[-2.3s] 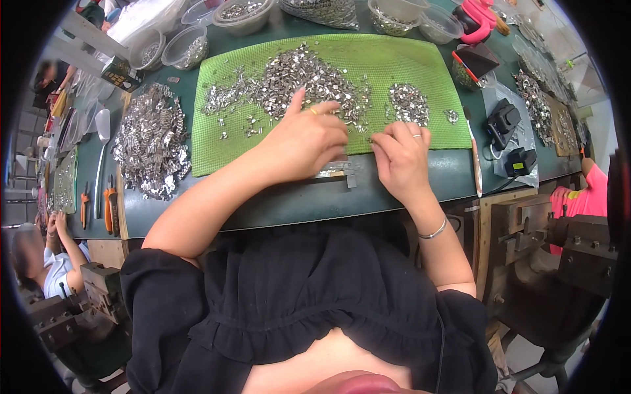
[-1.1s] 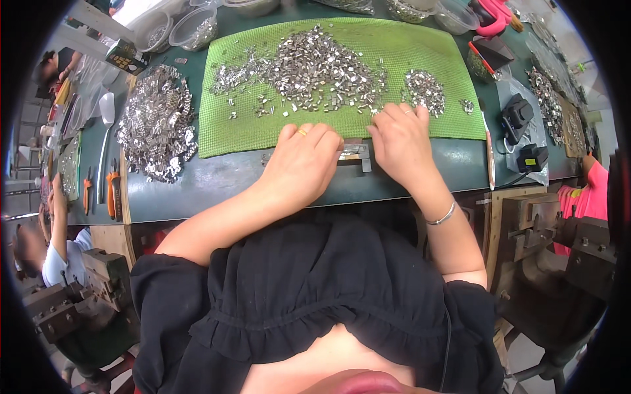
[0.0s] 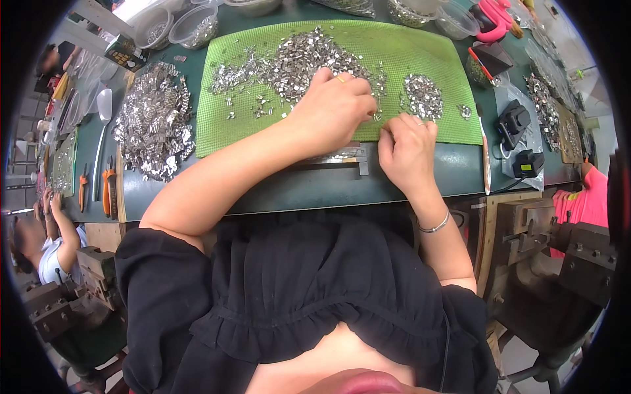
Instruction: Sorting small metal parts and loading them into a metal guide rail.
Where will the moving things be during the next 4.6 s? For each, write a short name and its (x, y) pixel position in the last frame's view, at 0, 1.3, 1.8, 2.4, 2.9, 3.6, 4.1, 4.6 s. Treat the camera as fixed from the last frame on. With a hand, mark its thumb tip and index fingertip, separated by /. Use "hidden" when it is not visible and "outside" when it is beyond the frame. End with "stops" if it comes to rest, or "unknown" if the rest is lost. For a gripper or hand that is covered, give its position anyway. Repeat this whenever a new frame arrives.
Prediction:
clear plastic bowl: (456, 20) (456, 20) (456, 20) (456, 20) (456, 20) (461, 22) (478, 16) (444, 42)
batch of small silver metal parts: hidden hidden hidden hidden hidden (457, 29) (475, 28) (444, 51)
left hand: (361, 119)/(363, 116) (325, 169)/(331, 155) (319, 178)/(330, 153) (257, 193)/(250, 160) (256, 187)/(245, 162) (255, 191)/(246, 170) stops
right hand: (384, 133)/(387, 137) (362, 136)/(363, 135) (347, 152)/(349, 151) (420, 111)/(426, 88) (471, 27)/(475, 25) (478, 23)/(478, 24) (497, 13)/(493, 18) (451, 26)/(451, 22)

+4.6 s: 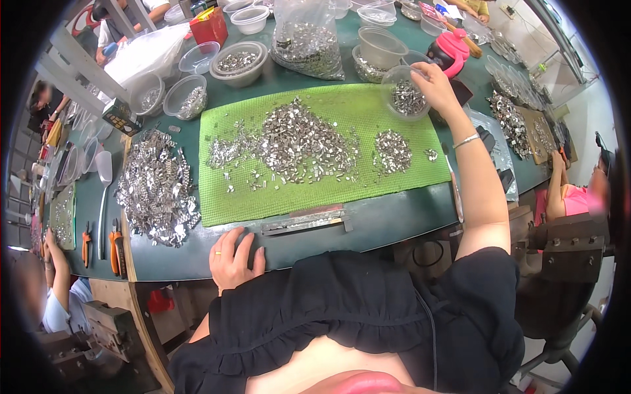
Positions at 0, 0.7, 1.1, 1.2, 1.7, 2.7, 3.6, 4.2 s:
clear plastic bowl: (405, 92) (403, 81) (404, 77) (407, 73) (437, 55) (415, 68) stops
batch of small silver metal parts: (407, 98) (397, 102) stops
right hand: (410, 73)/(411, 67) (403, 73)/(406, 62) (402, 80)/(404, 66) (404, 78)/(407, 64) (452, 52)/(448, 52) (427, 124)/(428, 122) (391, 165)/(385, 159) (355, 188)/(354, 185)

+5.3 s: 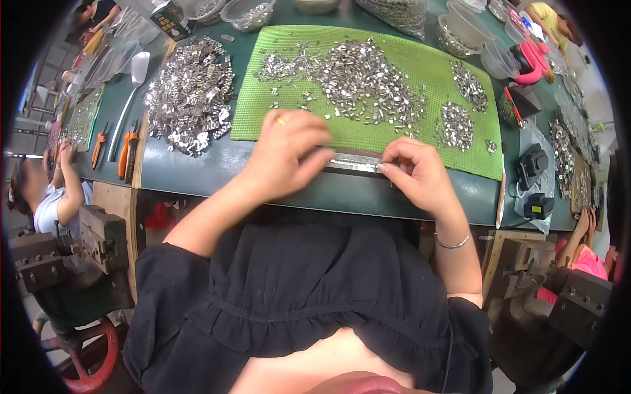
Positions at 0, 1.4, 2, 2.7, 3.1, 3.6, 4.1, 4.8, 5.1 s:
left hand: (321, 148)/(324, 135) (299, 125)/(302, 120) (334, 160)/(335, 157) (314, 156)/(328, 139) (289, 114)/(291, 108) (309, 139)/(311, 129) (340, 160)/(343, 154) (339, 163)/(342, 158) (327, 154)/(332, 139)
right hand: (384, 167)/(387, 164) (359, 130)/(367, 132) (366, 131)/(371, 134) (365, 163)/(370, 161) (368, 169)/(369, 166) (356, 143)/(355, 135) (328, 108)/(331, 108) (395, 145)/(389, 136) (379, 150)/(378, 147)

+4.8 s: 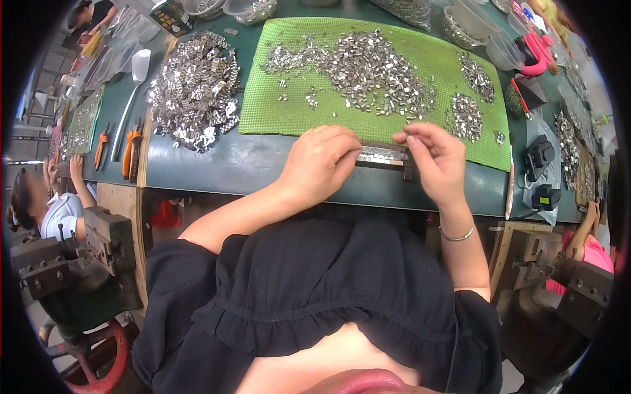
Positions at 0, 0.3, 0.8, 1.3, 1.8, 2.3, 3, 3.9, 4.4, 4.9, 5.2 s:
metal guide rail jig: (373, 156) (373, 156) (373, 156) (373, 156) (373, 156) (373, 156) (373, 156) (363, 153) (372, 155) (533, 265) (533, 263)
left hand: (353, 154)/(355, 148) (340, 145)/(345, 130) (310, 107)/(310, 104) (342, 142)/(341, 135) (360, 155)/(362, 152) (356, 154)/(359, 150) (351, 167)/(361, 153) (345, 169)/(354, 141) (324, 159)/(314, 140) (529, 238)/(540, 222) (533, 242)/(543, 232)
right hand: (408, 136)/(402, 126) (393, 141)/(391, 138) (381, 151)/(377, 149) (377, 170)/(372, 155) (332, 87)/(325, 82) (363, 90)/(361, 87) (387, 154)/(388, 150) (378, 181)/(373, 147) (405, 186)/(411, 154) (505, 295)/(523, 290) (508, 287)/(519, 288)

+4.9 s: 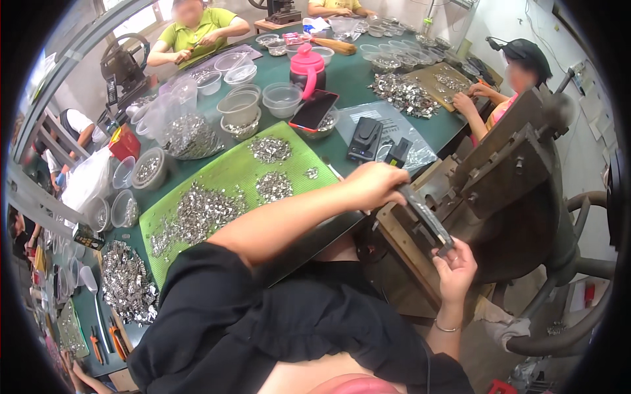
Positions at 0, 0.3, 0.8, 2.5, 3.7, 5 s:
metal guide rail jig: (425, 217) (439, 208) (439, 200) (442, 197) (444, 198) (232, 262)
left hand: (401, 205)/(400, 184) (424, 195)/(427, 179) (442, 241)/(427, 184) (436, 220)/(437, 175) (440, 224)/(440, 181) (224, 268)/(193, 248)
right hand: (432, 256)/(446, 236) (438, 244)/(451, 234) (433, 242)/(455, 227) unknown

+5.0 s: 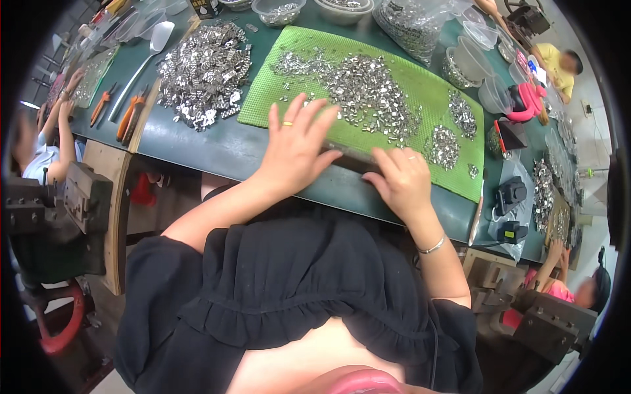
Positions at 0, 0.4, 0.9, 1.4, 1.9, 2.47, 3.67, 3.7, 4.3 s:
metal guide rail jig: (350, 158) (361, 164) (352, 161) (361, 168) (347, 162) stops
flat metal slide bar: (350, 154) (352, 160) (276, 132) (266, 127) stops
left hand: (334, 153)/(336, 108) (378, 172)/(393, 160) (249, 134)/(246, 112) (349, 160)/(343, 155) (247, 87)/(244, 75) (281, 102)/(280, 101) (336, 156)/(338, 150) (338, 157)/(341, 151) (326, 165)/(336, 150)
right hand: (369, 176)/(376, 152) (386, 181)/(402, 155) (385, 179)/(402, 155) (378, 183)/(396, 159) (331, 103)/(324, 101) (331, 106)/(328, 106) (360, 162)/(361, 158) (359, 164)/(360, 160) (355, 164)/(354, 156)

